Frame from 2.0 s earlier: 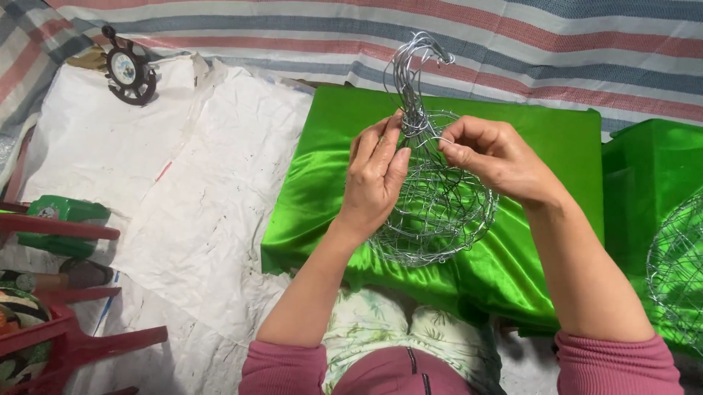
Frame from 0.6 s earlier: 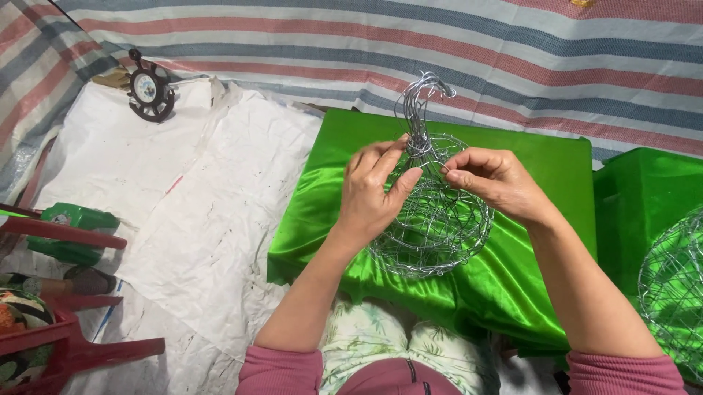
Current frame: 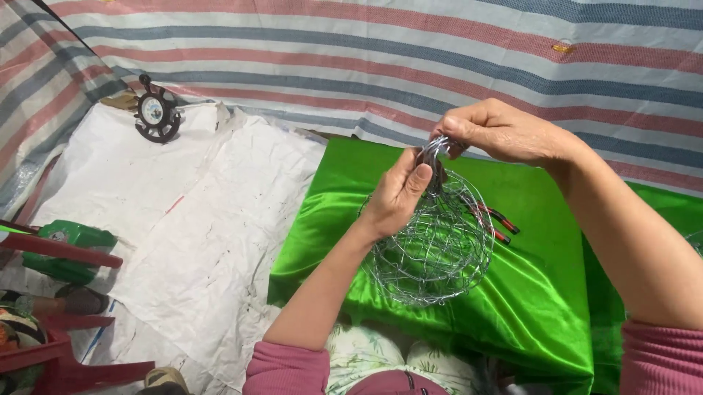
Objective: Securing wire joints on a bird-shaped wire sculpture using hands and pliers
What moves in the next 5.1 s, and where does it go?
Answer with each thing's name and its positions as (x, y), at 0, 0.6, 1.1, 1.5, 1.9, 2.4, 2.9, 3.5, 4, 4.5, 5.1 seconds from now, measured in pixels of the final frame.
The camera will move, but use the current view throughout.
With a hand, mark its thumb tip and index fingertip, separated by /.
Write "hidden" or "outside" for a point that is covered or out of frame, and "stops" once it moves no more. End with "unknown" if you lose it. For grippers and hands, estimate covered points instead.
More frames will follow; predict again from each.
bird-shaped silver wire sculpture: (432, 228) (432, 235) (430, 231) (427, 214) (386, 173) (401, 174) stops
left hand: (423, 174)/(440, 165) (433, 159)/(473, 185) (445, 166)/(464, 212) (403, 105)/(438, 145) (276, 60)/(328, 97) (291, 70)/(346, 87) (364, 106)/(399, 111) (433, 222)/(419, 208) (415, 216)/(404, 214) (407, 217)/(404, 208) (409, 219)/(405, 210)
right hand: (443, 118)/(442, 153) (437, 147)/(466, 171) (448, 153)/(482, 216) (458, 86)/(505, 119) (540, 179)/(533, 180) (414, 298)/(408, 299) (445, 223)/(443, 206) (441, 210)/(442, 206) (442, 216)/(441, 211) (430, 223)/(432, 218) (426, 225)/(430, 207)

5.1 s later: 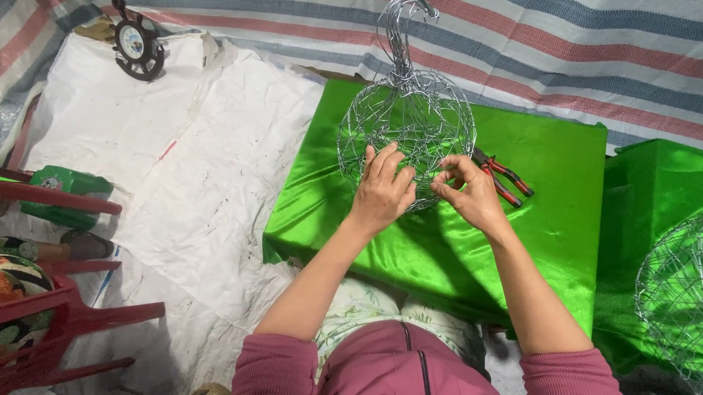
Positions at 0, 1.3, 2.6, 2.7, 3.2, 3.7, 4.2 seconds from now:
right hand: (432, 189)/(438, 169) (432, 187)/(431, 181) (444, 190)/(441, 180) (428, 195)/(429, 171) (428, 191)/(430, 178) (413, 209)/(423, 179) (421, 199)/(421, 182)

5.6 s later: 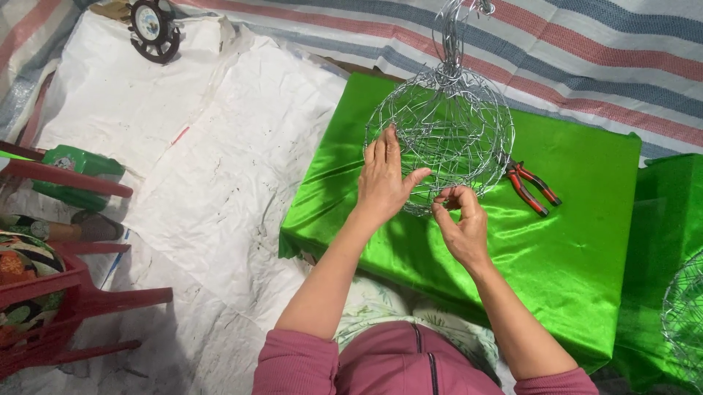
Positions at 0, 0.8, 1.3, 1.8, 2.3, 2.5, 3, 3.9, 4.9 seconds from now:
bird-shaped silver wire sculpture: (442, 125) (446, 123) (427, 132) (425, 130) (427, 131) (424, 130) (430, 133) stops
left hand: (431, 167)/(389, 128) (451, 181)/(421, 158) (440, 178)/(410, 163) (438, 179)/(408, 166) (443, 182)/(413, 166) (437, 190)/(409, 165) (435, 189)/(417, 170) (440, 197)/(423, 174) (433, 198)/(417, 179)
right hand: (435, 206)/(441, 196) (491, 187)/(496, 171) (469, 184)/(484, 166) (472, 174)/(482, 167) (448, 194)/(449, 184) (446, 198)/(446, 181) (434, 202)/(438, 192) (455, 190)/(462, 174) (451, 192)/(459, 183)

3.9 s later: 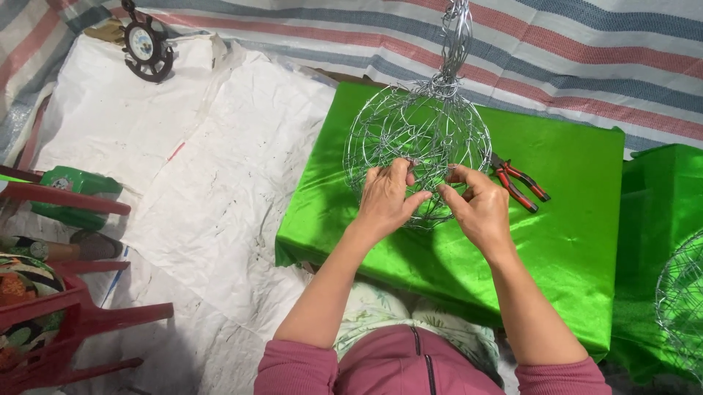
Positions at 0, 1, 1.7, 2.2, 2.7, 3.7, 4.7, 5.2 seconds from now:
left hand: (428, 197)/(410, 175) (421, 198)/(405, 180) (420, 187)/(417, 170) (433, 201)/(426, 176) (418, 189)/(421, 176) (406, 178)/(399, 166) (436, 187)/(417, 183) (429, 198)/(420, 197)
right hand: (442, 189)/(449, 173) (438, 191)/(446, 182) (451, 187)/(451, 185) (445, 189)/(454, 171) (452, 189)/(451, 176) (453, 180)/(464, 170) (455, 175)/(465, 170) (462, 175)/(470, 169)

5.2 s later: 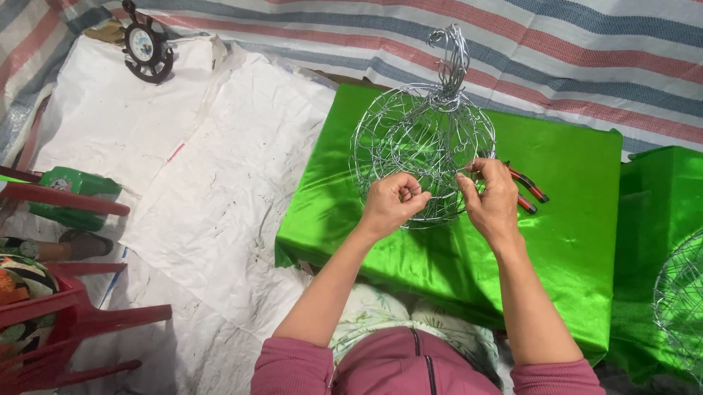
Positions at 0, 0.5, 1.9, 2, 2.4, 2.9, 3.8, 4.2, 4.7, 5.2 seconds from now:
left hand: (428, 199)/(419, 198) (421, 194)/(419, 191) (416, 190)/(415, 192) (415, 189)/(416, 191) (421, 194)/(418, 197) (412, 188)/(409, 192) (449, 191)/(435, 175) (448, 182)/(431, 186) (444, 180)/(432, 182) (379, 178)/(366, 155)
right hand: (461, 176)/(469, 170) (460, 176)/(468, 170) (434, 198)/(433, 174) (427, 199)/(436, 169) (437, 186)/(433, 185) (450, 191)/(446, 183) (441, 191)/(437, 191) (432, 194)/(436, 197) (428, 199)/(438, 195) (435, 194)/(439, 173)

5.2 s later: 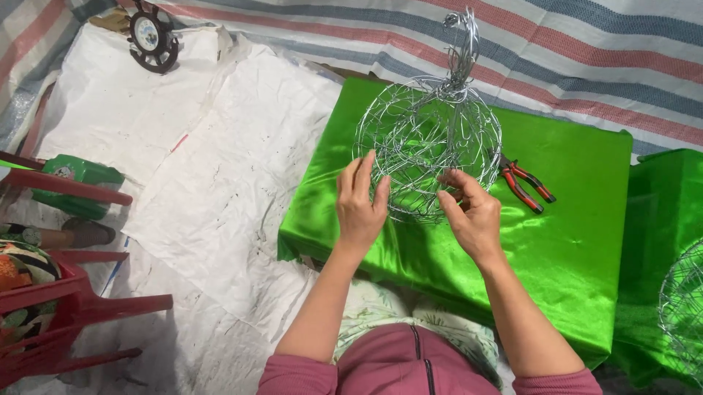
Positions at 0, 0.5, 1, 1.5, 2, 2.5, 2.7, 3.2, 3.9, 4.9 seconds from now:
bird-shaped silver wire sculpture: (432, 136) (433, 134) (460, 131) (418, 157) (427, 162) stops
left hand: (385, 175)/(373, 151) (383, 168)/(364, 141) (420, 203)/(400, 167) (425, 224)/(395, 177) (434, 223)/(400, 190) (434, 222)/(401, 193) (434, 223)/(401, 195) (434, 223)/(401, 195) (434, 221)/(403, 200) (432, 224)/(403, 200)
right hand: (441, 192)/(446, 171) (459, 176)/(455, 174) (514, 164)/(507, 165) (478, 159)/(473, 160) (457, 211)/(450, 206) (465, 214)/(461, 197) (455, 203)/(461, 194) (462, 202)/(470, 198) (459, 202)/(471, 203) (465, 225)/(462, 201)

